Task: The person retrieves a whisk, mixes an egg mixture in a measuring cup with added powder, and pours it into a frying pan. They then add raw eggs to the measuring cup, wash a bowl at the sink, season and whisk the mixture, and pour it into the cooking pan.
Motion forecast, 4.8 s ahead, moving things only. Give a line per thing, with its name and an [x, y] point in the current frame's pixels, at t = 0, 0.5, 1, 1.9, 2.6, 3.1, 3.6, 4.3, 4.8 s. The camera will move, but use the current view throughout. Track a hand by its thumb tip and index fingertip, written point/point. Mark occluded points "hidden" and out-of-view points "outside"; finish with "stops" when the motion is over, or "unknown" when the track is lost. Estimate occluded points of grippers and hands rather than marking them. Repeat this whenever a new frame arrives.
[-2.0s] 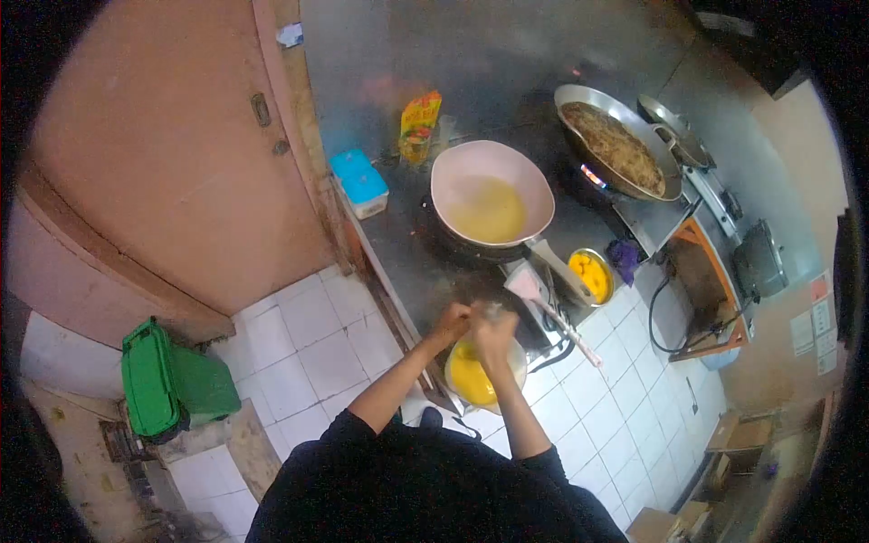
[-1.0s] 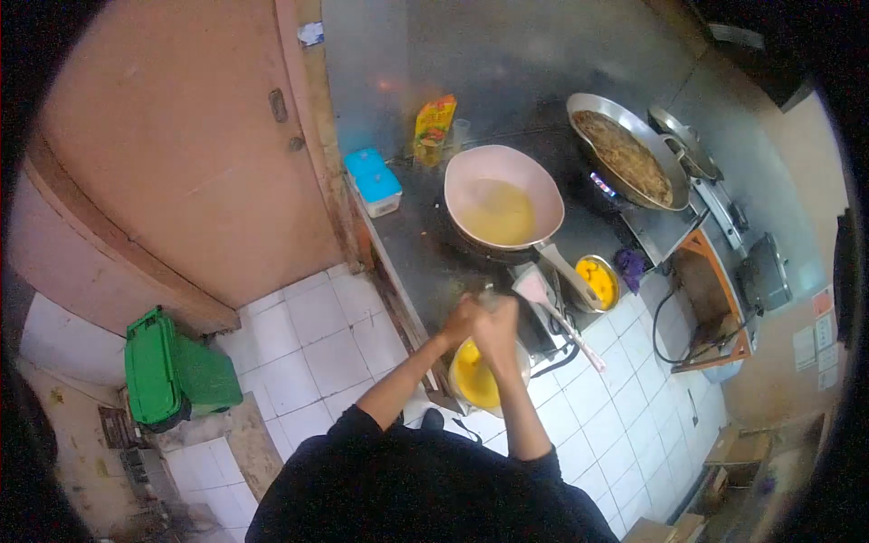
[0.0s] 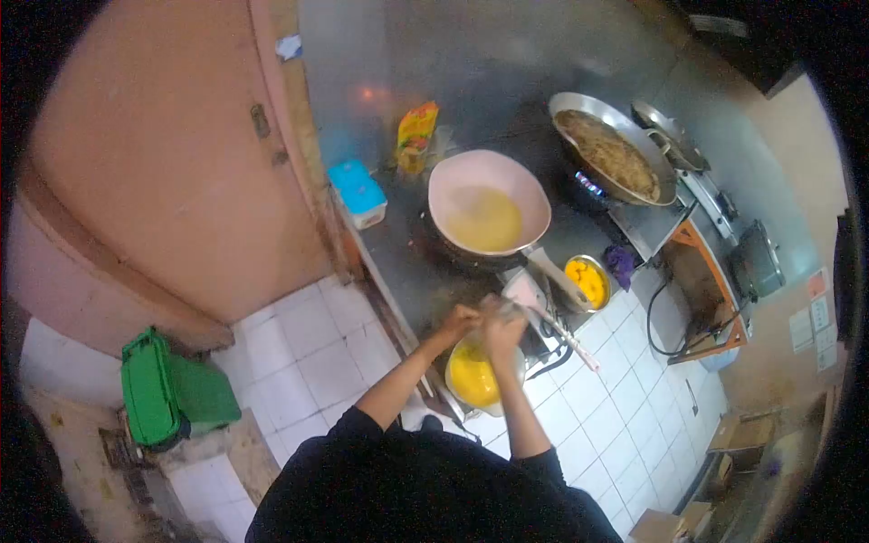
metal wire whisk: [504, 314] [491, 321] [487, 317] [525, 335] [527, 313] [512, 315] [511, 316] [508, 304] [500, 299]
left hand: [483, 319]/[478, 327] [477, 321]/[474, 327] [455, 334]/[448, 346] [456, 415]/[453, 412] [465, 430]/[481, 423] [477, 432]/[490, 422] [463, 419]/[460, 417] [450, 309]/[456, 306] [467, 317]/[473, 315]
right hand: [485, 299]/[482, 306] [477, 311]/[476, 319] [488, 300]/[483, 318] [512, 315]/[509, 329] [519, 304]/[513, 310] [498, 305]/[495, 316] [508, 295]/[506, 306] [482, 294]/[477, 305] [477, 287]/[475, 300]

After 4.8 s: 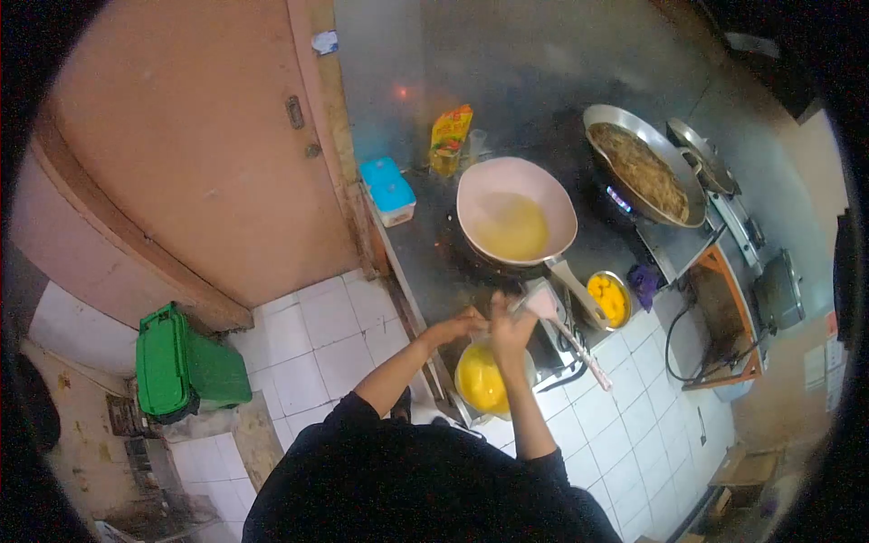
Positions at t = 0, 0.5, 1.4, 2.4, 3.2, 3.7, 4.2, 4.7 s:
metal wire whisk: [517, 310] [500, 327] [662, 410] [509, 335] [521, 341] [512, 343] [500, 339] [498, 331]
translucent plastic measuring cup: [490, 377] [495, 387] [501, 387] stops
left hand: [485, 324]/[491, 322] [487, 336]/[494, 329] [502, 338]/[487, 348] [487, 323]/[491, 327] [502, 340]/[494, 345] [498, 348]/[494, 342] [489, 334]/[494, 332] [488, 336]/[493, 329]
right hand: [495, 295]/[492, 308] [483, 309]/[484, 324] [793, 447]/[778, 416] [487, 321]/[486, 332] [492, 329]/[493, 330] [493, 318]/[493, 330] [489, 318]/[490, 333] [486, 331]/[483, 331]

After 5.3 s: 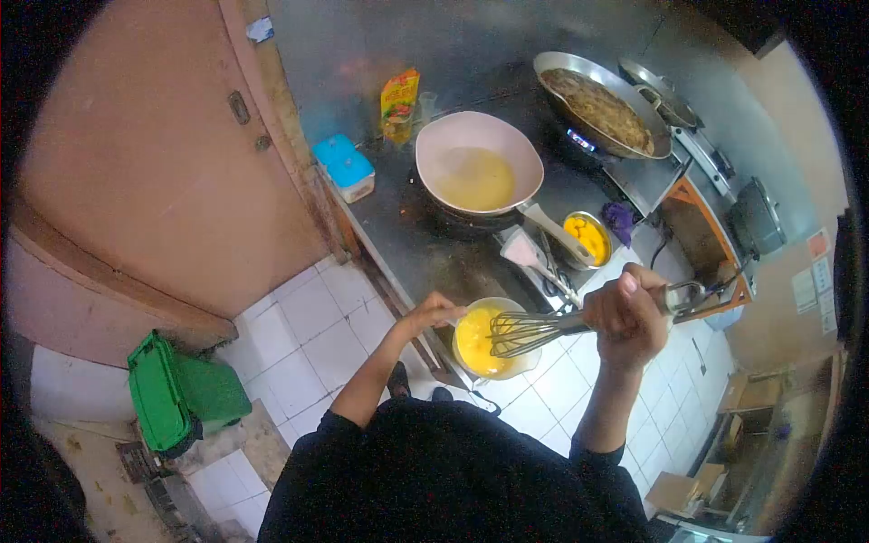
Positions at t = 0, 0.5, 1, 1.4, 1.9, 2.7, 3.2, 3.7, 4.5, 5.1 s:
metal wire whisk: [570, 323] [554, 320] [509, 197] [504, 136] [545, 138] [543, 159] [545, 170] [529, 168] [538, 186] [529, 183]
translucent plastic measuring cup: [493, 339] [484, 329] [411, 245] [407, 162] [416, 152] [424, 126] [440, 108] [477, 85] [455, 107] [428, 137]
left hand: [465, 312]/[456, 325] [447, 312]/[443, 327] [361, 242]/[355, 268] [366, 139]/[369, 151] [400, 116]/[386, 133] [438, 97]/[408, 100] [456, 94]/[425, 84] [479, 109]/[467, 92] [479, 119]/[455, 110] [408, 107]/[397, 131]
right hand: [627, 276]/[632, 313] [623, 265]/[624, 297] [580, 112]/[584, 151] [589, 64]/[587, 96] [634, 97]/[615, 109] [621, 121]/[602, 131] [624, 136]/[606, 148] [628, 166]/[611, 171] [621, 176]/[605, 188] [602, 163]/[588, 177]

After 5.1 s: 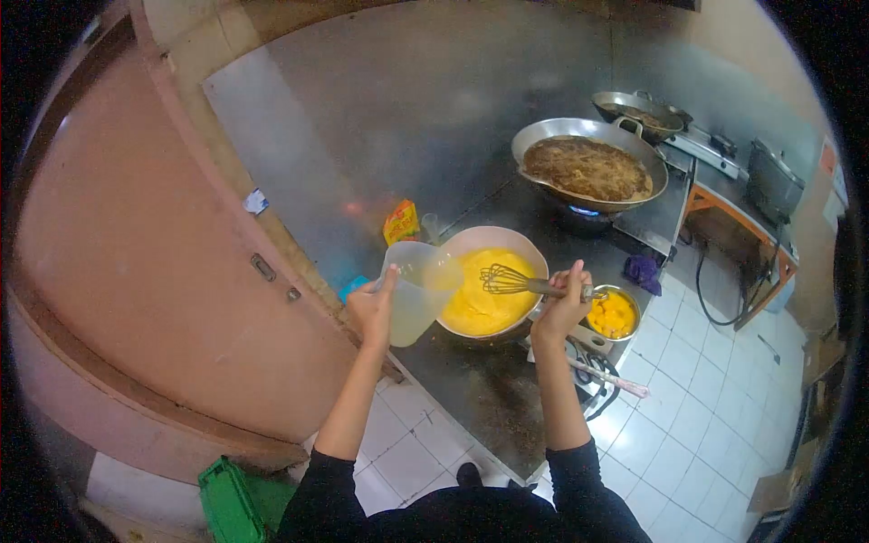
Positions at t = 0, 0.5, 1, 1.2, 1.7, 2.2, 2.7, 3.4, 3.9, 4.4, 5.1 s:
metal wire whisk: [535, 285] [419, 280] [426, 413] [476, 418] [476, 418] [476, 418] [476, 418] [491, 407] [488, 419] [485, 427] [487, 434]
translucent plastic measuring cup: [418, 291] [401, 310] [497, 407] [512, 422] [517, 422] [517, 420] [510, 424] [520, 417] stops
small stainless steel bowl: [612, 314] [612, 314] [612, 314] [612, 314] [613, 312] [611, 313] [614, 315] [674, 353] [631, 412] [579, 408] [570, 402]
left hand: [392, 268]/[392, 288] [365, 329]/[378, 338] [442, 424]/[444, 430] [475, 435]/[476, 443] [481, 434]/[478, 447] [481, 433]/[478, 448] [473, 440]/[472, 443] [499, 409]/[490, 389] [503, 426]/[494, 416] [496, 436]/[485, 424] [496, 440]/[486, 429]
right hand: [580, 262]/[571, 283] [381, 261]/[392, 271] [428, 427]/[429, 394] [596, 328]/[592, 313] [633, 322]/[630, 313] [631, 328]/[624, 312] [633, 331]/[630, 310] [699, 378]/[697, 353] [662, 440]/[669, 401] [620, 421]/[625, 375] [615, 407]/[616, 363]

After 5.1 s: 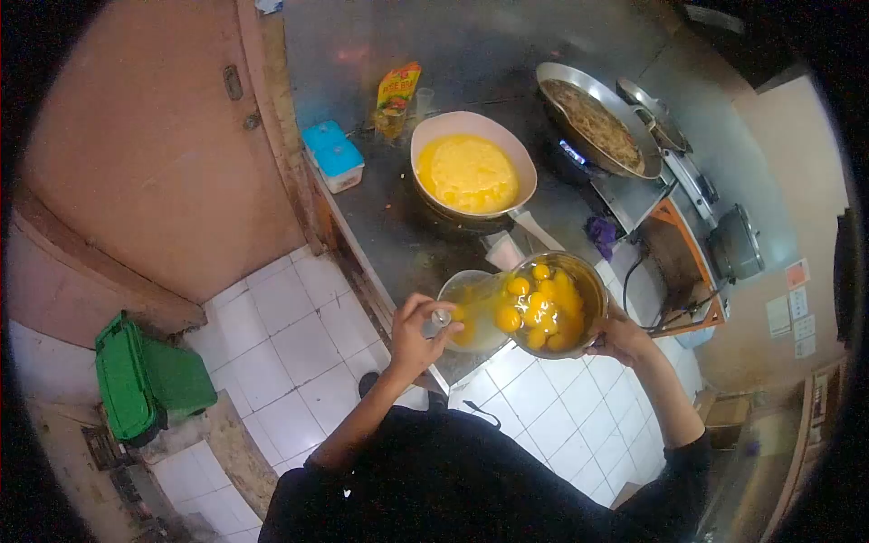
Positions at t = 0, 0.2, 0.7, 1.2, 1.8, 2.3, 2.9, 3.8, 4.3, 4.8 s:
small stainless steel bowl: [555, 304] [554, 301] [547, 291] [530, 280] [545, 257] [576, 247] [533, 285] [570, 251] [548, 249] [514, 244]
left hand: [460, 326]/[451, 309] [460, 328]/[450, 310] [459, 335]/[450, 317] [456, 336]/[448, 316] [453, 338]/[440, 311] [446, 344]/[428, 312] [447, 276]/[446, 242] [501, 239]/[517, 199] [493, 243]/[496, 208] [465, 239]/[463, 213]
right hand: [589, 327]/[593, 288] [590, 323]/[593, 280] [580, 305]/[585, 257] [571, 291]/[574, 239] [585, 302]/[586, 242] [603, 311]/[618, 257] [574, 301]/[573, 255] [497, 320]/[519, 278] [489, 334]/[491, 297] [500, 367]/[511, 328]

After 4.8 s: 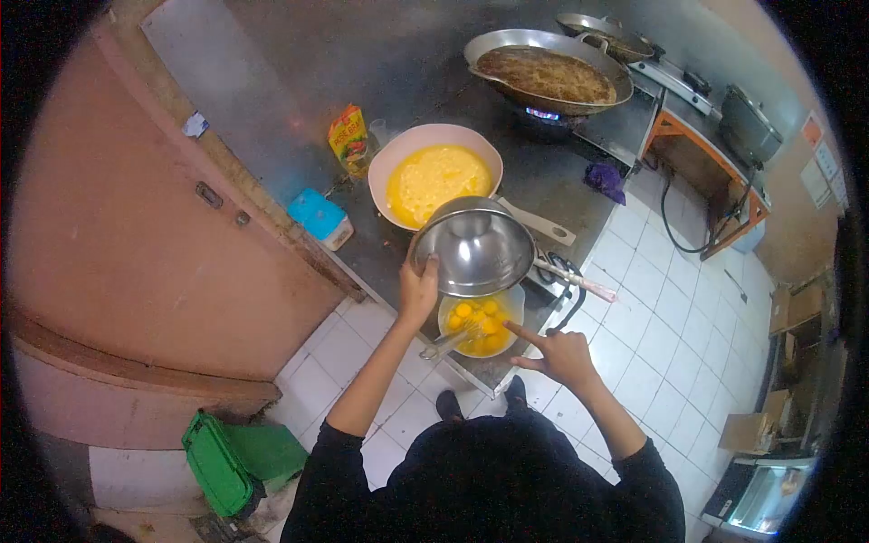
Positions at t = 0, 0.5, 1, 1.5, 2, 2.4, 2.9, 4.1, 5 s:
small stainless steel bowl: [474, 247] [470, 238] [463, 226] [464, 233] [464, 223] [440, 220] [407, 242] outside hidden
left hand: [435, 257]/[427, 234] [436, 261]/[430, 255] [437, 252]/[428, 241] [441, 263]/[436, 256] [445, 280]/[463, 274] [429, 266]/[433, 261] [394, 284]/[387, 274] outside unknown
right hand: [513, 365]/[514, 323] [513, 316]/[515, 271] [494, 345]/[492, 303] [539, 363]/[533, 324] [495, 285]/[501, 212] [492, 339]/[477, 297] [555, 343]/[550, 312] outside unknown

